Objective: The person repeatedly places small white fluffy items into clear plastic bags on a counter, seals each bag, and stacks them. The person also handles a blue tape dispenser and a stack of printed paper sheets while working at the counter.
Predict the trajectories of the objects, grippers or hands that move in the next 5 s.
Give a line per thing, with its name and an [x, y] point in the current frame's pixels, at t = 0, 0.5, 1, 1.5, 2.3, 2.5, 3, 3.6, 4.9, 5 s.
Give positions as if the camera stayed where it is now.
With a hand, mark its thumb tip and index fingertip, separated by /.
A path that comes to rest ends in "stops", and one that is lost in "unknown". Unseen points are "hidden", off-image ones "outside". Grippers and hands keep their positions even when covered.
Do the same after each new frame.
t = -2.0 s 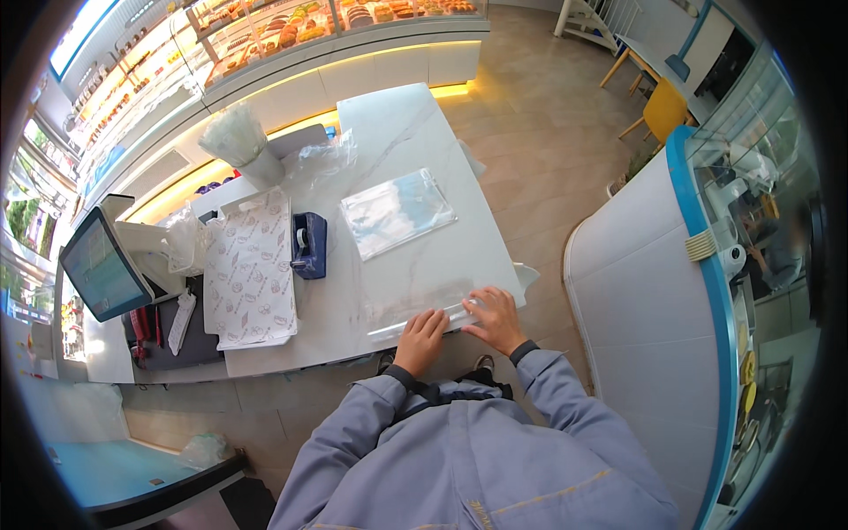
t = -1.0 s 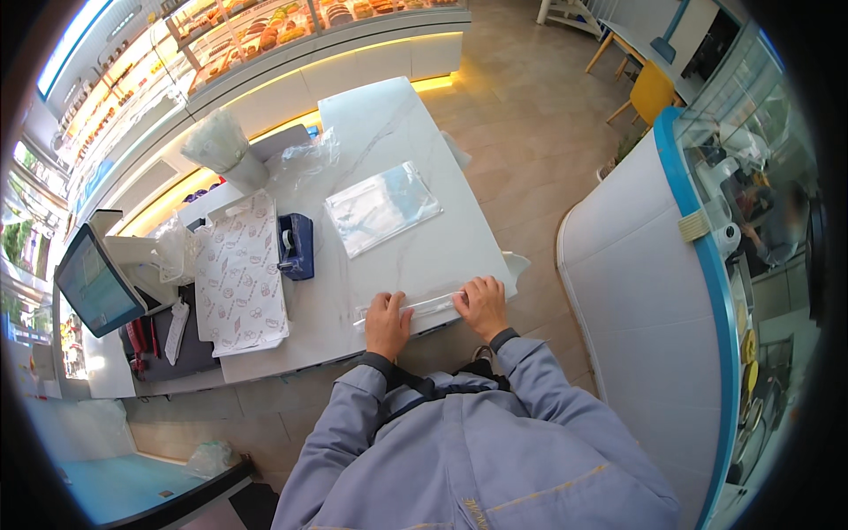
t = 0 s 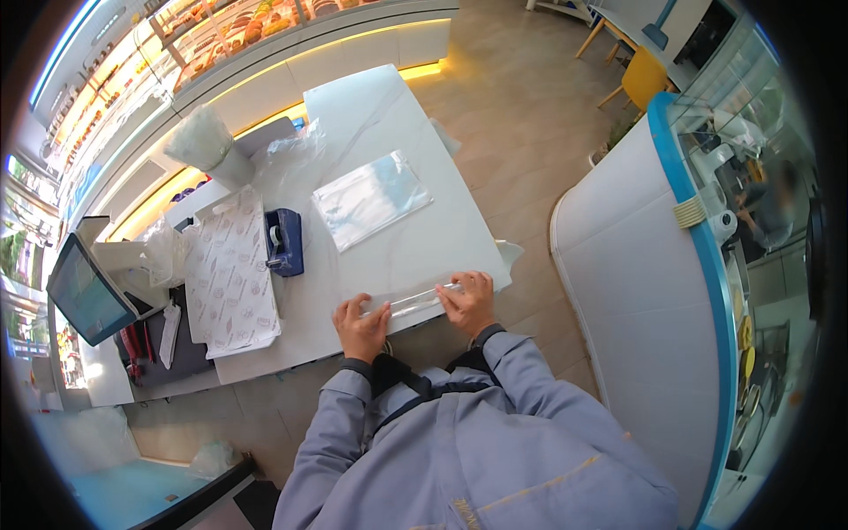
clear plastic bag: [413, 299] [407, 303] [406, 304] [408, 315] [408, 299] [415, 299] [417, 307] [415, 344] [441, 355] [427, 327]
left hand: [386, 311]/[387, 307] [370, 318]/[369, 312] [366, 328]/[364, 319] [369, 339]/[367, 330] [371, 323]/[366, 308] [406, 325]/[410, 299] [408, 327]/[413, 308] [411, 341]/[410, 336] [413, 361]/[406, 355] [414, 344]/[410, 341]
right hand: [441, 296]/[440, 290] [453, 291]/[454, 288] [454, 292]/[451, 285] [455, 304]/[451, 290] [446, 283]/[453, 273] [446, 284]/[452, 275] [448, 296]/[451, 282] [423, 342]/[430, 340] [470, 351]/[457, 342] [469, 338]/[458, 322]

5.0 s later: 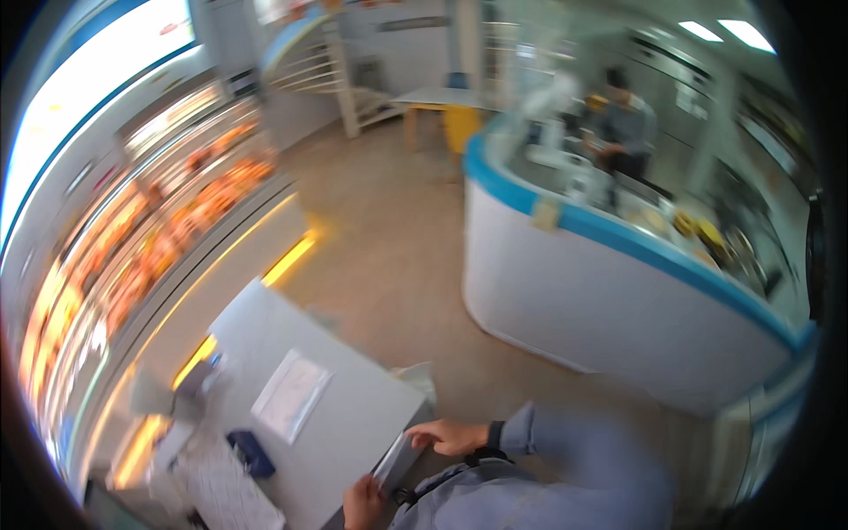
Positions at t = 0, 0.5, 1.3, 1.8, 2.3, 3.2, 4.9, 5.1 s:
clear plastic bag: [390, 461] [411, 433] [418, 425] [422, 432] [402, 440] [431, 435] [545, 353] [559, 350]
left hand: [388, 478]/[384, 477] [418, 451]/[430, 450] [432, 460]/[442, 446] [432, 471]/[443, 459] [412, 471]/[399, 449] [423, 463]/[429, 479] [536, 373]/[539, 384] [552, 371]/[554, 384]
right hand: [427, 452]/[411, 445] [400, 424]/[392, 430] [404, 410]/[397, 414] [403, 401]/[398, 412] [384, 431]/[382, 448] [431, 391]/[419, 410] [545, 341]/[524, 356] [566, 317]/[549, 329]

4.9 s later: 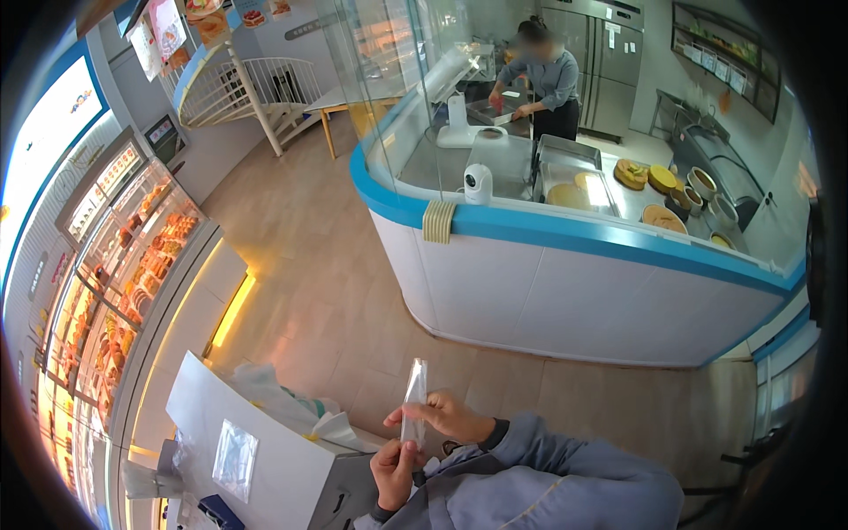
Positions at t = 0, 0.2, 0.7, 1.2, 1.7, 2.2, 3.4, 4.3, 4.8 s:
clear plastic bag: [413, 417] [430, 413] [402, 401] [405, 412] [342, 402] [352, 420] [171, 468] [162, 487] [151, 486]
left hand: [406, 442]/[416, 448] [423, 438]/[433, 447] [398, 428]/[411, 438] [400, 439]/[413, 447] [346, 435]/[366, 442] [363, 437]/[372, 429] [170, 481]/[150, 486] [159, 497]/[136, 490] [145, 487]/[139, 486]
right hand: [403, 411]/[389, 425] [429, 376]/[414, 390] [435, 387]/[413, 387] [392, 385]/[384, 413] [409, 368]/[395, 373] [332, 419]/[327, 423] [165, 481]/[162, 481] stops

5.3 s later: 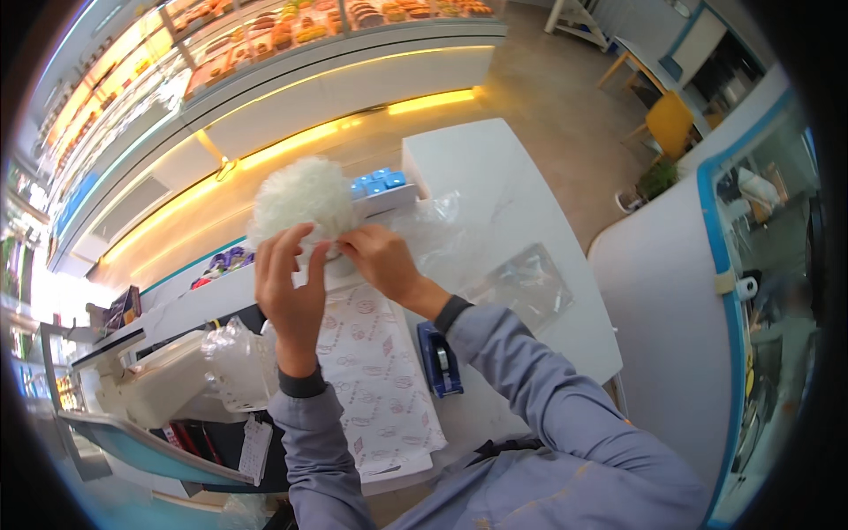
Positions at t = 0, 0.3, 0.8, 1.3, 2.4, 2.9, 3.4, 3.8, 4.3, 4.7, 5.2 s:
clear plastic bag: hidden hidden [513, 304] [534, 317] [549, 349] [544, 346] [544, 349] [573, 352] [586, 347] [550, 348] [537, 353]
clear plastic bag: hidden hidden [508, 299] [528, 313] [543, 345] [536, 341] [533, 346] [549, 378] [520, 279] [516, 293] [516, 293]
left hand: [323, 244]/[308, 226] [316, 254]/[305, 232] [500, 385]/[510, 377] [488, 350]/[476, 339] [525, 399]/[523, 388] [521, 389]/[506, 379] [511, 394]/[496, 385] [506, 406]/[513, 382] [484, 316]/[478, 289] [513, 364]/[516, 350] [540, 393]/[540, 383]
right hand: [344, 249]/[346, 243] [379, 270]/[378, 257] [528, 333]/[528, 324] [545, 349]/[549, 347] [565, 377]/[567, 365] [578, 348]/[585, 330] [584, 344]/[586, 336] [624, 348]/[621, 339] [623, 349]/[622, 335] [588, 351]/[587, 339] [576, 350]/[583, 337]

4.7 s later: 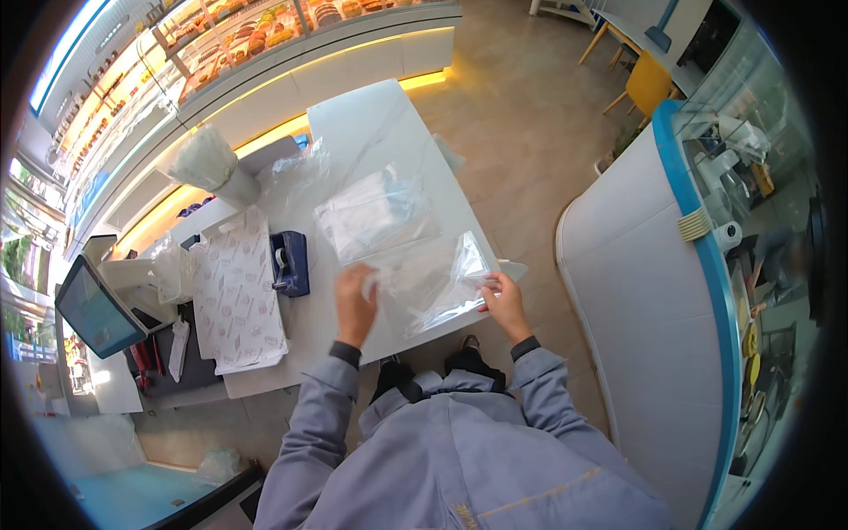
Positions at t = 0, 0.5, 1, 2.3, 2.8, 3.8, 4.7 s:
clear plastic bag: [435, 282] [412, 282] [411, 285] [416, 284] [411, 283] [417, 278] [412, 294]
left hand: [374, 286]/[369, 268] [416, 326]/[413, 313] [416, 328]/[412, 313] [413, 329]/[411, 315] [409, 331]/[411, 315] [428, 335]/[429, 316] [403, 328]/[397, 326]
right hand: [483, 289]/[484, 277] [468, 287]/[478, 273] [467, 286]/[479, 270] [481, 292]/[483, 283] [440, 317]/[443, 308] [458, 304]/[457, 299] [462, 304]/[467, 302]

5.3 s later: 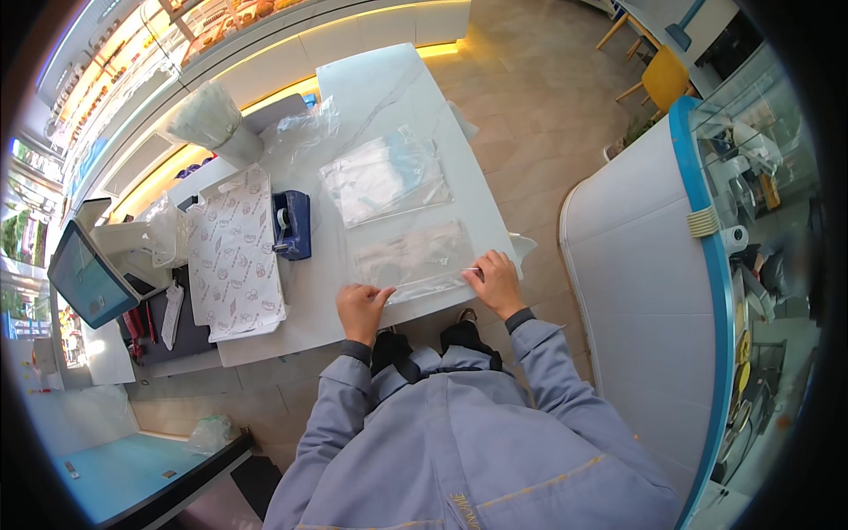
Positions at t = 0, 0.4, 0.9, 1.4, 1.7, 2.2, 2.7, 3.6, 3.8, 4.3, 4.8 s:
clear plastic bag: [415, 261] [411, 267] [411, 271] [410, 272] [409, 274] [416, 280] [417, 265] [426, 263] [435, 260] [420, 259] [421, 266]
left hand: [388, 291]/[376, 292] [382, 297]/[374, 293] [380, 300]/[374, 300] [381, 307]/[374, 308] [379, 305]/[374, 309] [392, 311]/[383, 317] [396, 304]/[387, 305] [384, 295]/[388, 295] [384, 284]/[386, 286] [379, 291]/[374, 296] [385, 304]/[379, 310]
right hand: [465, 275]/[476, 272] [463, 274]/[476, 273] [463, 274]/[478, 272] [461, 276]/[477, 272] [462, 276]/[478, 272] [469, 277]/[483, 273] [475, 270]/[486, 262] [491, 259]/[491, 263] [492, 258]/[495, 261] [476, 261]/[486, 263] [475, 262]/[488, 264]

